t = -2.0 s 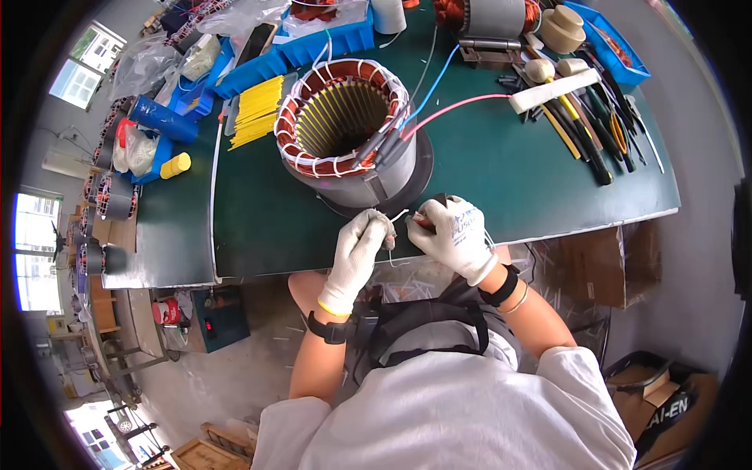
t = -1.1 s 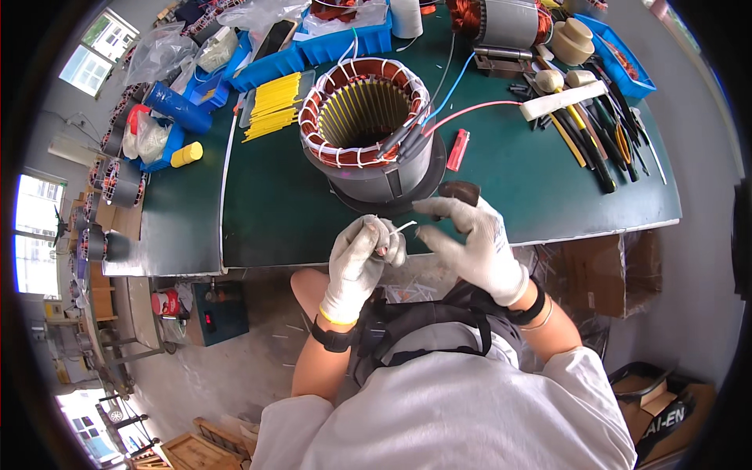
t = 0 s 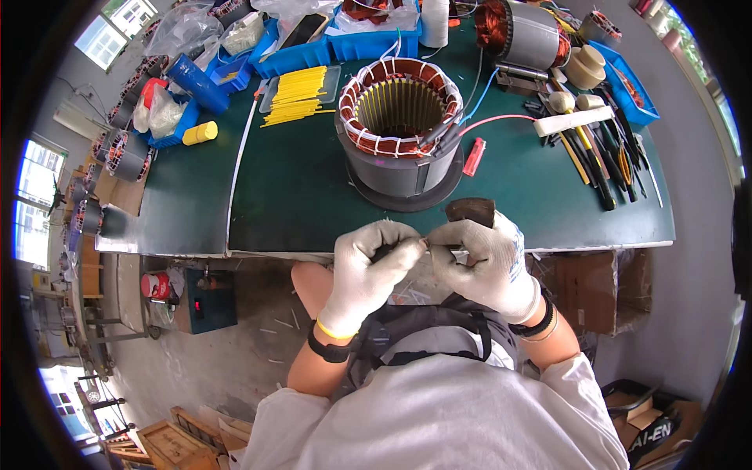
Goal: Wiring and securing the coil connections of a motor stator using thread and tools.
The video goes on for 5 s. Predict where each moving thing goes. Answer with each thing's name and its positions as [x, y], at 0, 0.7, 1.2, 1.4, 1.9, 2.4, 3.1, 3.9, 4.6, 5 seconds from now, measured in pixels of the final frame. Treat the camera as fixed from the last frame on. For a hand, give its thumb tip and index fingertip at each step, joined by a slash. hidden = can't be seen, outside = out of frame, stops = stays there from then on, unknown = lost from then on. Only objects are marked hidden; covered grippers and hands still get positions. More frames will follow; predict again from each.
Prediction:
white binding thread: [424, 241] [379, 233] [421, 235] [439, 236] [403, 221] [374, 210] [351, 228] [387, 197] stops
flat dark brown tool: [470, 211] [502, 176] [441, 181] [455, 160] [490, 152] hidden hidden hidden [493, 200] [454, 193]
left hand: [417, 243]/[418, 245] [389, 189]/[371, 117] [398, 180]/[404, 128] [386, 195]/[406, 126] [412, 194]/[447, 151] [383, 296]/[377, 277] [320, 274]/[328, 272] [386, 236]/[372, 233] [386, 209]/[389, 219] [380, 207]/[396, 215]
right hand: [444, 251]/[438, 242] [481, 200]/[461, 175] [426, 202]/[418, 186] [432, 192]/[421, 181] [440, 201]/[455, 116] [513, 265]/[502, 266] [577, 239]/[572, 237] [559, 229]/[556, 220] [455, 228]/[465, 207] [424, 219]/[425, 207]

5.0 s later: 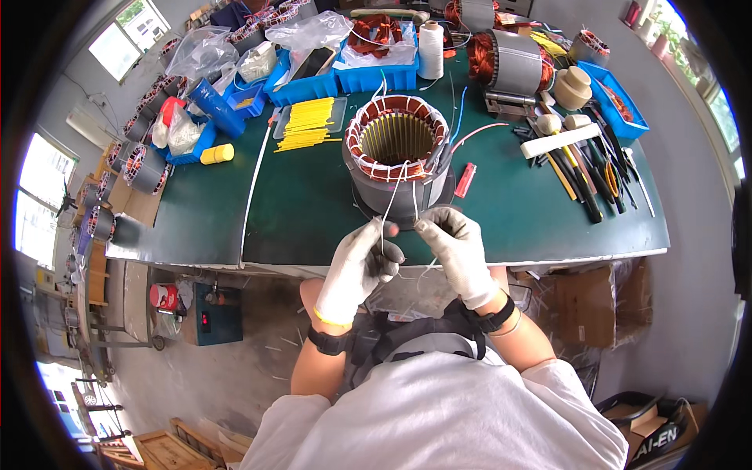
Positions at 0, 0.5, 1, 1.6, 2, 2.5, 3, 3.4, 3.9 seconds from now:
white binding thread: [387, 215] [394, 201] [403, 206] [412, 203] [434, 207] [434, 264] [444, 206] [423, 217] [414, 226]
flat dark brown tool: [444, 211] [450, 204] [439, 181] [460, 205] [462, 249] [454, 250] [447, 252] [441, 253] hidden
left hand: [379, 223]/[393, 231] [386, 195]/[413, 204] [393, 216]/[401, 208] [403, 213]/[409, 216] [413, 183]/[406, 156] [411, 182]/[410, 167] [414, 180]/[422, 158] [412, 188]/[406, 163] [407, 191]/[407, 171]
right hand: [417, 235]/[419, 224] [424, 229]/[426, 220] [421, 205]/[415, 196] [426, 231]/[422, 217] [462, 227]/[446, 224] [441, 199]/[417, 201] [457, 257]/[436, 263] [430, 276]/[413, 277] [409, 273]/[395, 277]

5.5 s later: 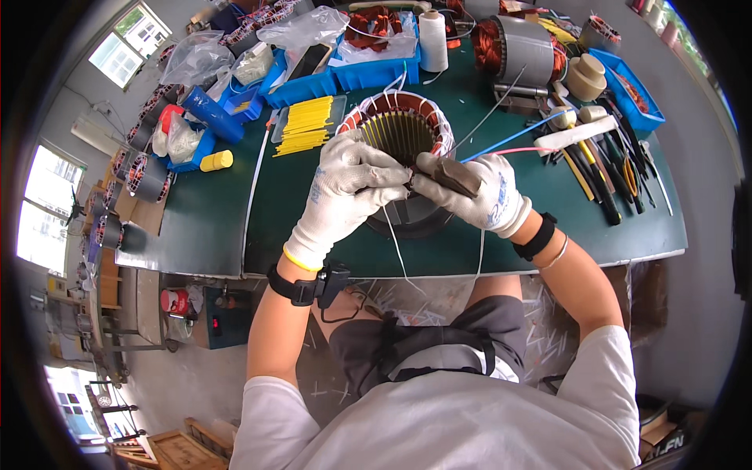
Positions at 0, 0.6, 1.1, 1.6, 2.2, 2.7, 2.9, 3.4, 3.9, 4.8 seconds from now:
white binding thread: [397, 247] [400, 244] [400, 242] [398, 238] [407, 246] [434, 238] [428, 246] [424, 196] [456, 261] [420, 200]
flat dark brown tool: [456, 177] [453, 178] [455, 182] [458, 181] [472, 204] [473, 203] [474, 202] [475, 201] hidden hidden
right hand: [440, 191]/[409, 179] [437, 193]/[409, 180] [438, 197]/[409, 184] [437, 198]/[414, 180] [446, 225]/[435, 201] [422, 189]/[397, 150] [414, 195]/[394, 147] [465, 252]/[460, 219] [576, 409]/[579, 408] [439, 225]/[415, 235]

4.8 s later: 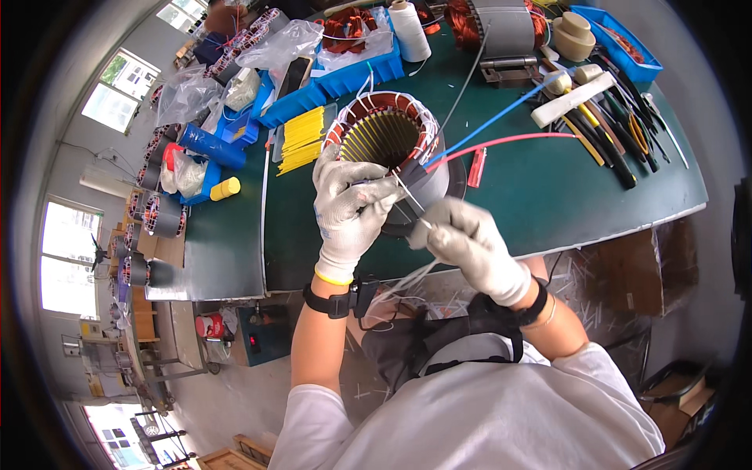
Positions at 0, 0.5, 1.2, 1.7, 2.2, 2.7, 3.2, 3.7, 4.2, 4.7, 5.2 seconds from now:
white binding thread: [412, 200] [416, 209] [417, 211] [423, 209] [411, 191] [411, 188] [463, 200] [446, 224] [428, 247] [428, 220] [491, 239]
flat dark brown tool: hidden hidden hidden hidden hidden hidden [573, 194] [423, 189] [529, 289] [570, 335] [588, 357]
left hand: [399, 188]/[388, 190] [398, 189]/[409, 170] [404, 201]/[411, 184] [401, 197]/[407, 183] [400, 196]/[394, 172] [398, 194]/[395, 178] [394, 194]/[393, 181] [394, 191]/[401, 180] [393, 192]/[394, 179] [395, 193]/[399, 180] [396, 196]/[404, 182]
right hand: [431, 224]/[410, 237] [432, 261]/[419, 263] [439, 257]/[426, 256] [450, 248]/[436, 251] [437, 192]/[425, 176] [434, 181]/[423, 175] [528, 226]/[521, 203] [421, 215]/[407, 205] [409, 198]/[384, 153] [454, 223]/[446, 211] [589, 359]/[590, 354]

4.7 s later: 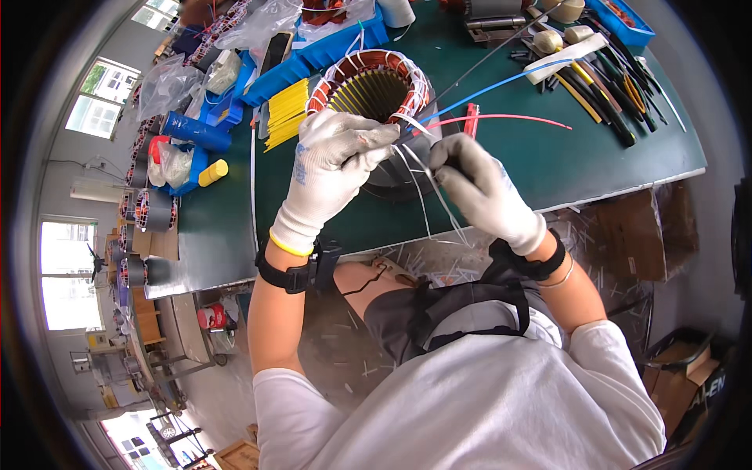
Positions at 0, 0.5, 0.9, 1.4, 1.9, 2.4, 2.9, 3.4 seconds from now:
white binding thread: [423, 176] [489, 200] [455, 194] [429, 172] [427, 152] [415, 158] [421, 164] [412, 166]
flat dark brown tool: [576, 298] [594, 322] [496, 169] [476, 147] [428, 103] [433, 151] [436, 185] [465, 135]
left hand: [386, 151]/[389, 137] [387, 154]/[395, 138] [384, 151]/[387, 140] [394, 142]/[404, 106] [389, 147]/[409, 128] [389, 151]/[409, 131] [397, 146]/[408, 124] [385, 149]/[373, 92]
right hand: [451, 179]/[442, 167] [595, 324]/[596, 319] [503, 198]/[498, 187] [474, 227]/[459, 228] [471, 177]/[442, 184] [426, 190]/[415, 198] [449, 218]/[437, 219] [441, 167]/[428, 144]

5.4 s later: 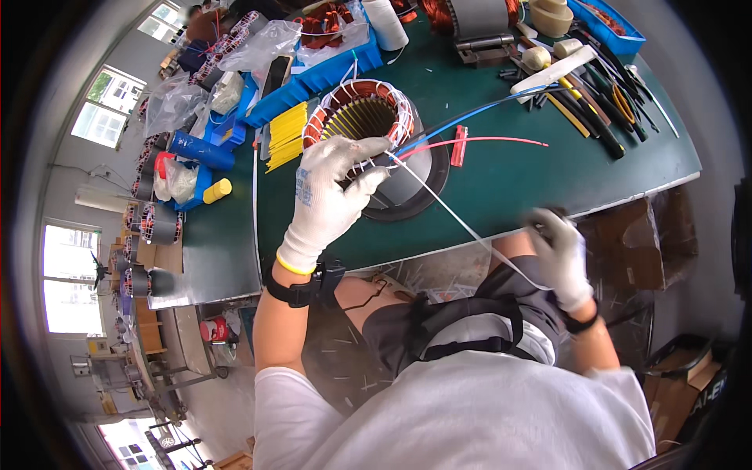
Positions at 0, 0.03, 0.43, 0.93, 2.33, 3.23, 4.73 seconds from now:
white binding thread: [452, 215] [449, 207] [396, 206] [398, 196] [394, 175] [395, 186] [407, 218]
flat dark brown tool: [545, 216] [519, 205] [435, 207] [444, 195] hidden hidden hidden
left hand: [387, 172]/[386, 148] [387, 172]/[385, 150] [383, 174]/[380, 161] [381, 174]/[381, 161] [386, 172]/[392, 156] [392, 169]/[389, 130] [380, 165]/[354, 96]
right hand: [540, 246]/[540, 230] [520, 238]/[516, 219] [415, 236]/[405, 235] [423, 233]/[419, 226] [419, 199]/[400, 211] [397, 228]/[387, 229] [368, 122]/[355, 97]

